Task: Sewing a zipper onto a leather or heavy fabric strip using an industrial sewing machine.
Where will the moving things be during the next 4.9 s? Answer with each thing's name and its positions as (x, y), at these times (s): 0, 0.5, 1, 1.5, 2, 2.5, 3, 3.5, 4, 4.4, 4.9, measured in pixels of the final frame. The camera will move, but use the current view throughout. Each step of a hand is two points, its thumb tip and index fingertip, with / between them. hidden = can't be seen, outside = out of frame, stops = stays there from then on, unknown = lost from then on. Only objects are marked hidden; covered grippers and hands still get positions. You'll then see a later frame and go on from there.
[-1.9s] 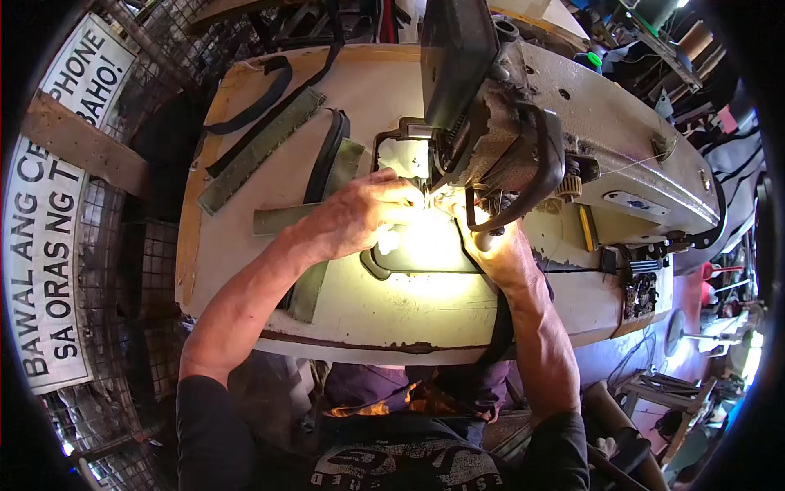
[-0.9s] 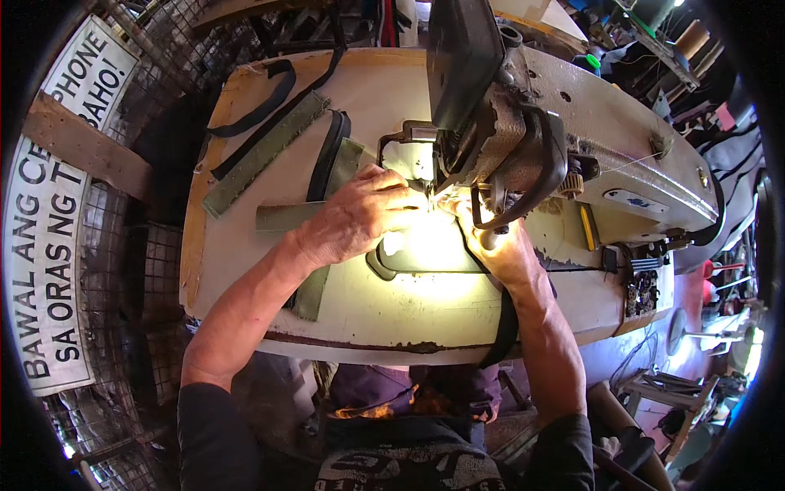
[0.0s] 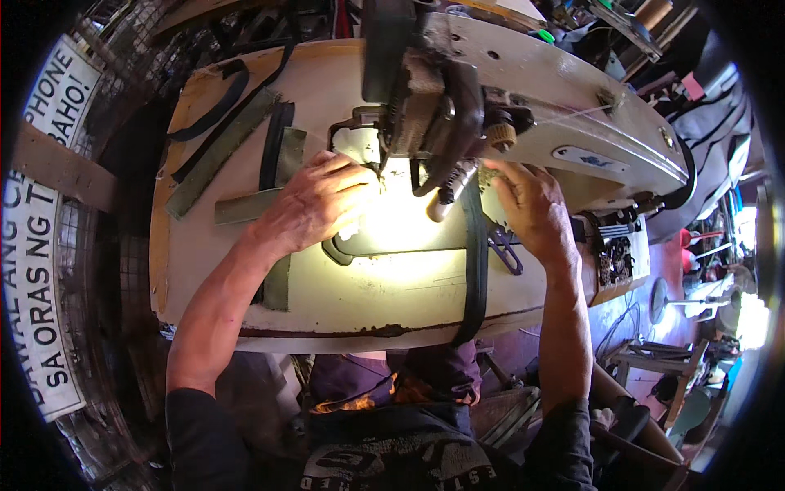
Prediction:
olive green fabric strip: (263, 204) (258, 205) (299, 201) (298, 202) (290, 203) (290, 202) (290, 203) (265, 207) (259, 217) (228, 225) (278, 211)
black zipper: (476, 252) (418, 250) (353, 287) (357, 288) (350, 288) (342, 300) (336, 300) (315, 268) (313, 291) (303, 287) (275, 309)
left hand: (362, 215)/(372, 198) (365, 213)/(372, 194) (377, 264)/(380, 248) (378, 267)/(384, 251) (368, 266)/(379, 237) (366, 256)/(393, 223) (365, 253)/(388, 223) (363, 213)/(373, 197) (373, 220)/(371, 201) (320, 211)/(327, 200) (365, 215)/(379, 198)
right hand: (496, 183)/(492, 165) (399, 311)/(401, 272) (422, 267)/(420, 250) (411, 222)/(415, 217) (398, 213)/(403, 208) (412, 215)/(409, 204) (430, 234)/(406, 220) (418, 238)/(397, 212) (412, 228)/(395, 208) (405, 224)/(393, 205) (405, 228)/(393, 206)

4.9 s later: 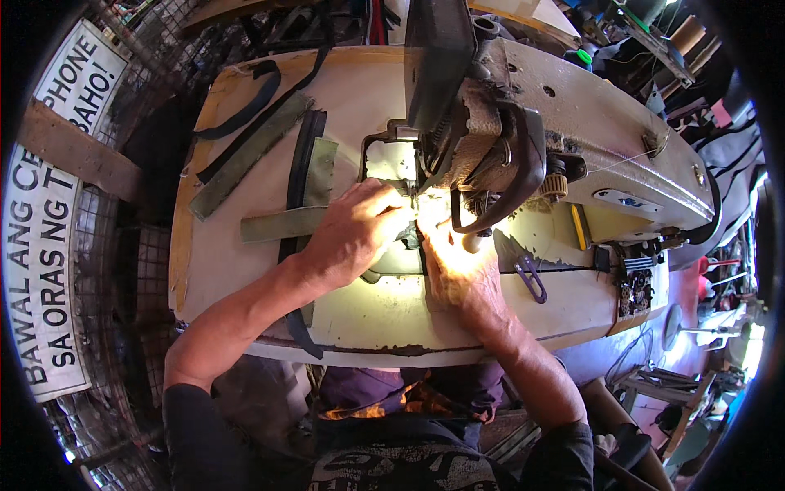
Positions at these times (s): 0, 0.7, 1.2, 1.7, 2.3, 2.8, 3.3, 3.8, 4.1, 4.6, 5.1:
black sewing machine handwheel: (715, 205) (715, 205) (715, 205) (715, 205) (715, 205) (715, 205) (715, 205) (715, 205) (715, 205) (713, 183) (717, 193)
left hand: (394, 232)/(410, 216) (399, 237)/(419, 215) (398, 237)/(413, 216) (399, 239)/(416, 219) (394, 236)/(407, 217) (398, 236)/(413, 217) (398, 235)/(408, 217) (398, 229)/(411, 214) (400, 224)/(412, 209) (399, 224)/(415, 199) (398, 225)/(414, 200)
right hand: (434, 248)/(423, 225) (441, 250)/(429, 228) (433, 253)/(428, 231) (439, 248)/(432, 220) (440, 251)/(424, 220) (439, 251)/(424, 221) (439, 247)/(423, 222) (439, 245)/(424, 217) (661, 251)/(667, 230) (701, 140)/(699, 146) (706, 174)/(701, 161)

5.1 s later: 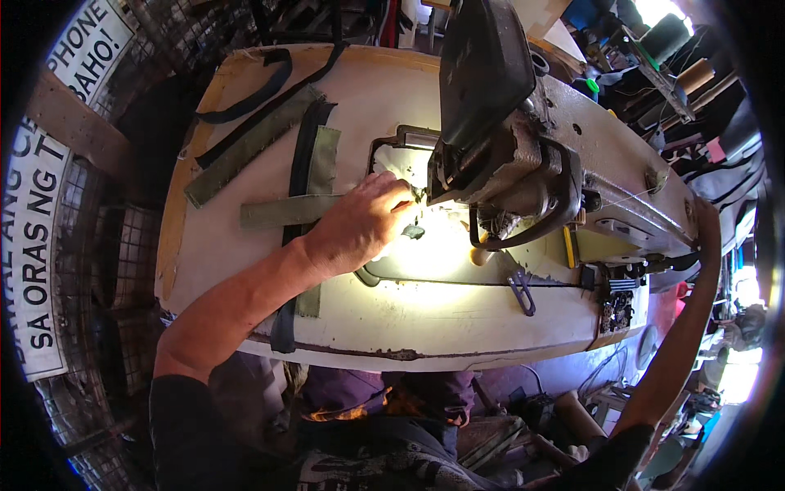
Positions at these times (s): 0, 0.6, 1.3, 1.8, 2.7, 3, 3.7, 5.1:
olive green fabric strip: (309, 209) (313, 212) (297, 212) (393, 199) (379, 286) (382, 287) (387, 288) (391, 289)
black zipper: (286, 314) (288, 319) (288, 307) (331, 288) (395, 303) (395, 307) (400, 307) (413, 299)
left hand: (397, 231)/(417, 207) (397, 228)/(412, 209) (389, 219)/(405, 210) (396, 234)/(406, 226) (398, 234)/(405, 223) (391, 250)/(411, 232) (393, 253)/(410, 231) (379, 274)/(406, 246)
right hand: (694, 205)/(691, 193) (697, 249)/(704, 236) (501, 305)/(495, 285) (382, 285)/(402, 248) (412, 279)/(425, 234) (412, 280)/(428, 231) (416, 283)/(421, 240) (433, 315)/(420, 278)

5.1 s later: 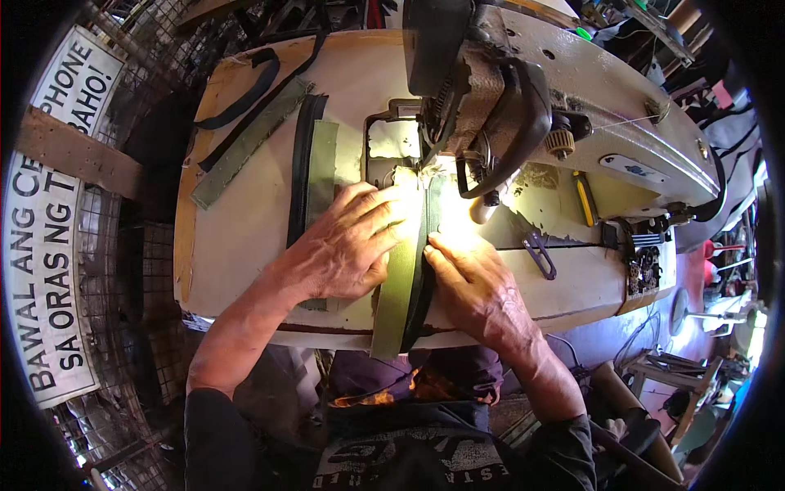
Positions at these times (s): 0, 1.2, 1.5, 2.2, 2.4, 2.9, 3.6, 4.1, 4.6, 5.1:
olive green fabric strip: (401, 264) (404, 251) (404, 257) (408, 260) (407, 270) (410, 265) (416, 249) (411, 279) (413, 234) (409, 240)
black zipper: (426, 273) (428, 268) (430, 271) (431, 266) (432, 265) (437, 259) (438, 246) (435, 245) (436, 262) (433, 276)
left hand: (388, 250)/(411, 218) (384, 324)/(405, 293) (387, 325)/(409, 299) (382, 295)/(403, 266) (405, 240)/(418, 217) (408, 240)/(422, 210) (415, 242)/(419, 212) (418, 255)/(423, 219) (411, 335)/(416, 283) (391, 320)/(405, 301)
right hand: (448, 288)/(430, 250) (431, 343)/(425, 305) (429, 342)/(424, 304) (432, 346)/(421, 298) (434, 347)/(422, 300) (445, 338)/(428, 293) (450, 323)/(433, 273) (443, 311)/(428, 264) (437, 327)/(428, 288) (436, 348)/(424, 325)

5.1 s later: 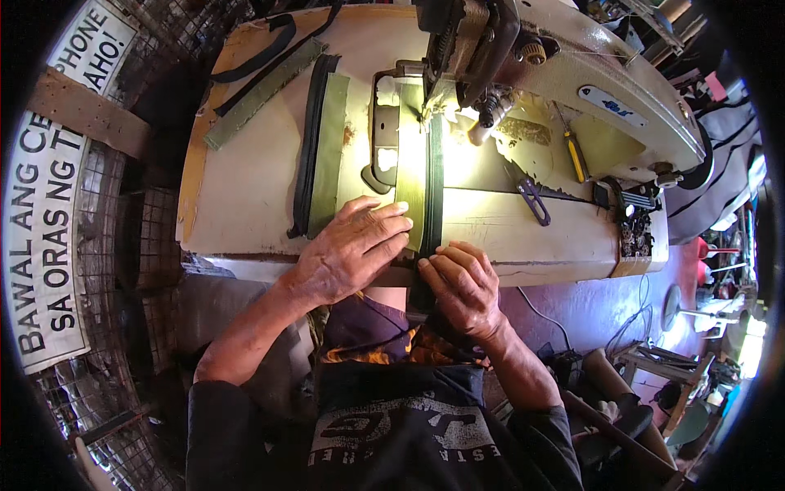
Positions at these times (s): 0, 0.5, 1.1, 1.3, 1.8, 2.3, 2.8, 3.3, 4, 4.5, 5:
olive green fabric strip: (411, 178) (412, 177) (412, 176) (411, 174) (413, 173) (413, 151) (412, 149) (414, 135) (415, 114) (418, 117) (413, 121)
black zipper: (433, 215) (435, 215) (434, 213) (435, 212) (436, 209) (436, 187) (438, 184) (436, 167) (442, 149) (447, 141) (438, 150)
left hand: (391, 257)/(406, 237) (393, 263)/(408, 242) (393, 264)/(408, 244) (393, 263)/(406, 244) (422, 201)/(421, 174) (423, 202)/(424, 157) (416, 217)/(424, 186) (417, 181)/(417, 155) (420, 186)/(425, 159) (420, 193)/(426, 163) (416, 198)/(434, 159)
right hand: (435, 290)/(423, 261) (437, 290)/(426, 262) (437, 288)/(425, 265) (438, 291)/(426, 265) (445, 310)/(430, 268) (449, 289)/(434, 250) (450, 272)/(436, 239) (450, 264)/(437, 230) (457, 233)/(440, 202) (463, 233)/(448, 205) (670, 194)/(678, 169)

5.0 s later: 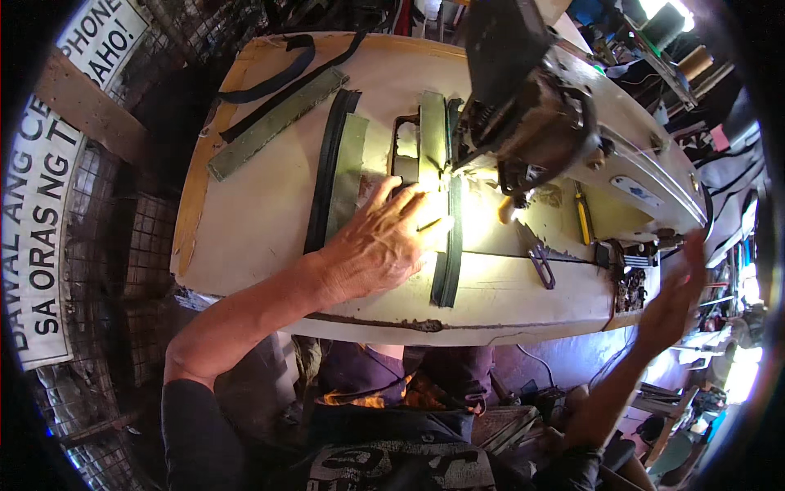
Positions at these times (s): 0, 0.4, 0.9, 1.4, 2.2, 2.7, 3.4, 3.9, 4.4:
olive green fabric strip: (432, 176) (431, 176) (430, 202) (427, 215) (429, 221) (430, 221) (426, 221) (429, 233) (431, 230)
black zipper: (454, 209) (450, 213) (450, 239) (448, 252) (451, 258) (451, 256) (448, 261) stops
black sewing machine handwheel: (708, 211) (700, 209) (701, 193) (705, 209) (709, 210) (708, 214) stops
left hand: (427, 256)/(450, 218) (429, 244)/(446, 211) (431, 272)/(445, 238) (423, 277)/(442, 251) (424, 287)/(442, 263) (428, 283)/(441, 261) (422, 287)/(430, 257) (421, 242)/(432, 211) (424, 240)/(433, 206)
right hand: (670, 261)/(680, 236) (706, 191)/(703, 181) (694, 147)/(694, 140) (711, 204)/(712, 188) (705, 217)/(707, 212) (705, 235)/(699, 229) (467, 256)/(457, 224) (455, 249)/(443, 226) (450, 252)/(442, 223)

